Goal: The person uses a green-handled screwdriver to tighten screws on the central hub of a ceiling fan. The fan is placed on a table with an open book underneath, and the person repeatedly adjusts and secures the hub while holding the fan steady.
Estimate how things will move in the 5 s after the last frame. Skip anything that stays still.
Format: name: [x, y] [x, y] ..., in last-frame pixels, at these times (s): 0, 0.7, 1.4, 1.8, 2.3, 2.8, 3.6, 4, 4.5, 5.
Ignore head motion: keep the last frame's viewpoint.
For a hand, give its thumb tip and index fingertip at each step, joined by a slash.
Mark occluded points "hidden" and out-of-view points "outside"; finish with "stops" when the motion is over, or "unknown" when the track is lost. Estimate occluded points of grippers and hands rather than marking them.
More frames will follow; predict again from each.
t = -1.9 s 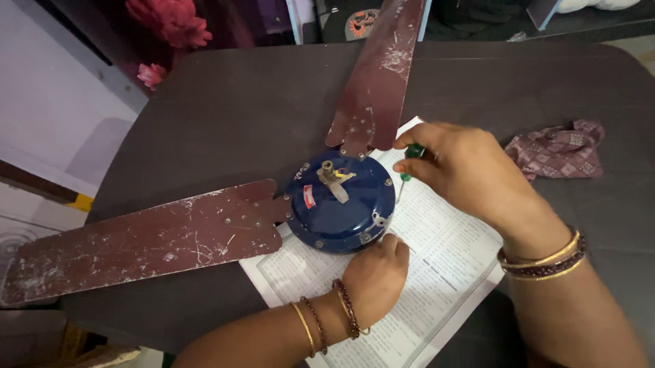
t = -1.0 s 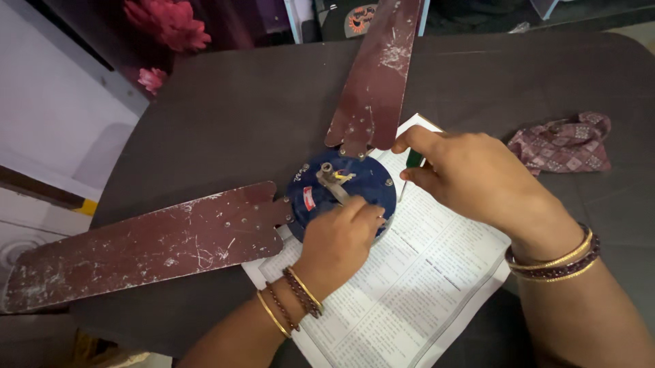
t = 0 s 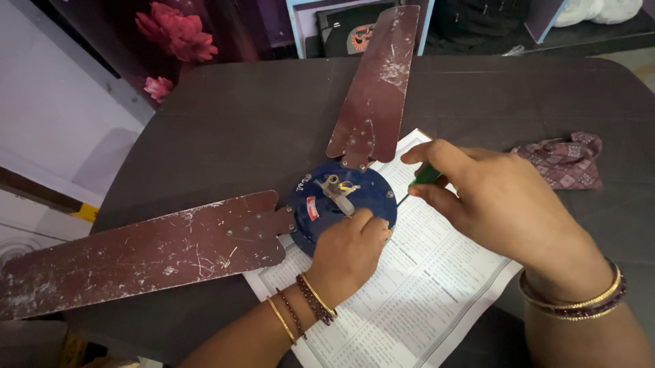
green-handled screwdriver: [418, 184] [420, 184] [418, 196] [417, 201] [413, 196] [405, 186] [426, 181] [424, 181] [420, 187] [406, 212]
left hand: [390, 235]/[381, 233] [381, 235]/[375, 232] [388, 237]/[382, 233] [387, 239]/[382, 220] [366, 226]/[378, 211] [368, 222]/[381, 199] [385, 230]/[382, 227] [381, 239]/[375, 244] [380, 244]/[376, 244] [379, 244]/[373, 237]
right hand: [414, 191]/[412, 155] [416, 191]/[416, 156] [415, 210]/[421, 169] [415, 215]/[430, 181] [408, 212]/[421, 162] [402, 202]/[415, 156] [420, 196]/[443, 154] [419, 196]/[440, 154] [412, 204]/[431, 164] [406, 231]/[415, 189]

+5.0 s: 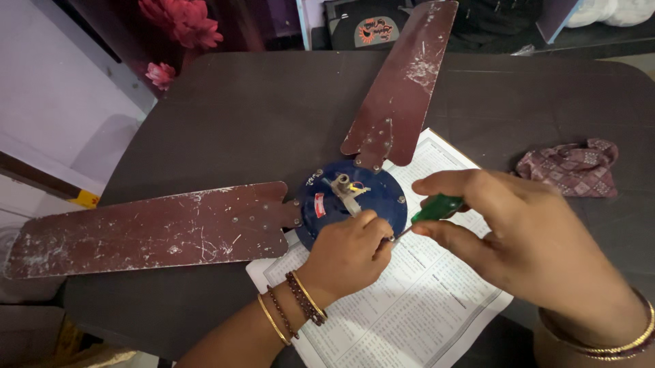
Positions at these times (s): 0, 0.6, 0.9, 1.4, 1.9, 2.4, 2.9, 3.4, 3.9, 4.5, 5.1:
green-handled screwdriver: [424, 215] [412, 215] [413, 214] [413, 212] [412, 210] [429, 201] [456, 186] [450, 195] [437, 200] [436, 204] [435, 206]
left hand: [388, 245]/[383, 238] [388, 247]/[382, 239] [388, 248]/[381, 240] [388, 247]/[381, 240] [389, 249]/[381, 240] [374, 238]/[381, 222] [374, 248]/[390, 233] [389, 250]/[391, 234] [384, 243]/[385, 234] [383, 245]/[386, 235] [388, 243]/[392, 239]
right hand: [423, 233]/[435, 191] [411, 232]/[429, 197] [413, 230]/[425, 193] [410, 231]/[426, 194] [406, 227]/[424, 189] [415, 215]/[440, 187] [455, 178]/[487, 145] [447, 187]/[472, 147] [431, 193]/[441, 149] [426, 199]/[442, 150] [425, 201]/[443, 151]

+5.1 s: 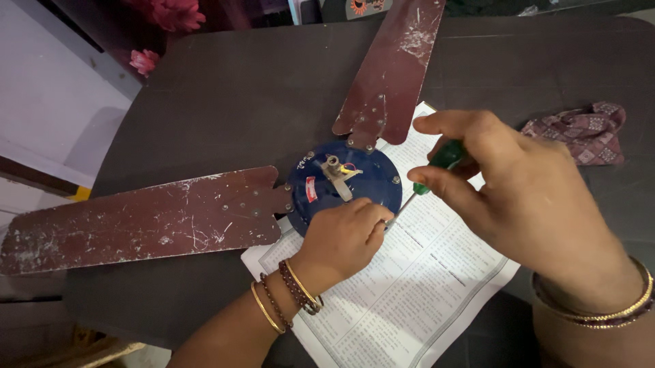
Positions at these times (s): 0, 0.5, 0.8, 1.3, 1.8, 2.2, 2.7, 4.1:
green-handled screwdriver: [426, 183] [417, 191] [415, 191] [414, 190] [413, 191] [405, 196] [402, 188] [405, 193]
left hand: [383, 223]/[386, 219] [384, 227]/[380, 220] [384, 229]/[378, 224] [384, 228]/[378, 221] [384, 228]/[379, 221] [388, 228]/[384, 216] [395, 215]/[387, 210] [398, 225]/[386, 214]
right hand: [416, 178]/[433, 123] [409, 189]/[426, 134] [407, 192]/[424, 137] [407, 190]/[424, 143] [403, 194]/[419, 148] [390, 195]/[421, 175] [386, 197]/[396, 158] [397, 204]/[425, 166]

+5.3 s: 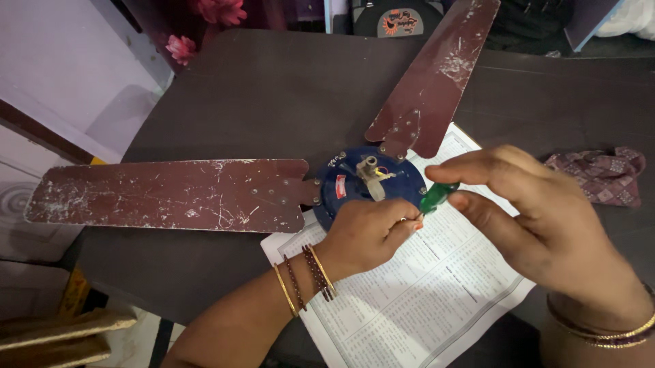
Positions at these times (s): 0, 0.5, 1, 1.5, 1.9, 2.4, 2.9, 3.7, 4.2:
green-handled screwdriver: [431, 201] [439, 197] [444, 197] [432, 202] [442, 197] [437, 194] [427, 195] [438, 199] [434, 192]
right hand: [450, 208]/[443, 175] [436, 208]/[456, 167] [438, 204]/[468, 174] [445, 208]/[446, 178] [432, 205]/[464, 172] [440, 196]/[462, 171] [444, 209]/[427, 168] [433, 208]/[458, 178] [438, 195]/[446, 164]

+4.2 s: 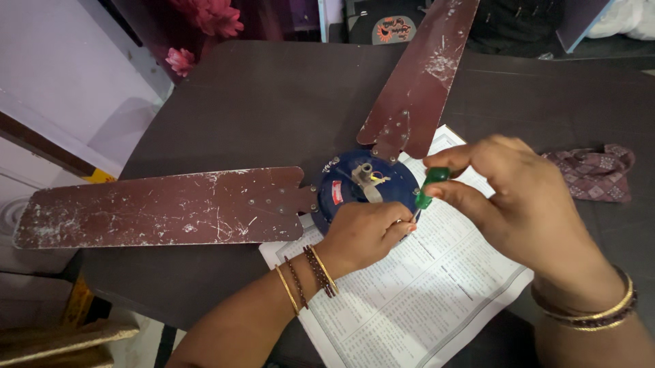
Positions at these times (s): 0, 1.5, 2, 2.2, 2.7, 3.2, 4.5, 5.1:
green-handled screwdriver: [427, 194] [421, 193] [423, 182] [427, 186] [437, 209] [436, 181] [427, 187] [435, 185]
left hand: [414, 227]/[404, 226] [415, 224]/[405, 223] [414, 224]/[402, 223] [416, 225]/[404, 224] [410, 230]/[403, 228] [407, 220]/[410, 216] [409, 224]/[404, 227] [386, 199]/[379, 166]
right hand: [430, 197]/[438, 167] [417, 196]/[409, 172] [407, 176]/[440, 155] [407, 196]/[433, 173] [445, 217]/[419, 196] [429, 174]/[430, 145] [430, 173]/[428, 152] [438, 178]/[429, 141]

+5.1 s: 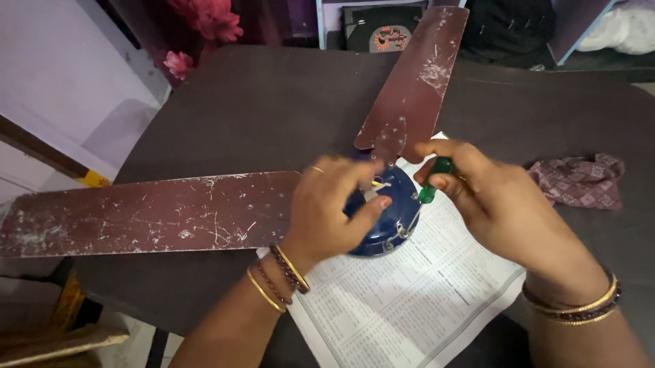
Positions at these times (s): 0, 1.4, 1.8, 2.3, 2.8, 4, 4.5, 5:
green-handled screwdriver: [430, 189] [441, 169] [444, 177] [452, 173] [459, 181] [423, 173] [426, 187] [444, 190]
small metal screw: [402, 232] [417, 226] [420, 219] [426, 217] [423, 213] [413, 216] [410, 219] [418, 216]
left hand: [382, 203]/[375, 170] [406, 198]/[380, 170] [404, 189]/[380, 171] [395, 181]/[380, 172] [382, 169]/[377, 170] [392, 173]/[383, 174] [390, 183]/[385, 180] [390, 181]/[384, 175]
right hand: [432, 182]/[424, 146] [436, 150]/[446, 130] [428, 168]/[460, 154] [449, 146]/[439, 146] [472, 168]/[443, 147] [418, 198]/[413, 188] [458, 112]/[445, 160] [494, 125]/[467, 163]

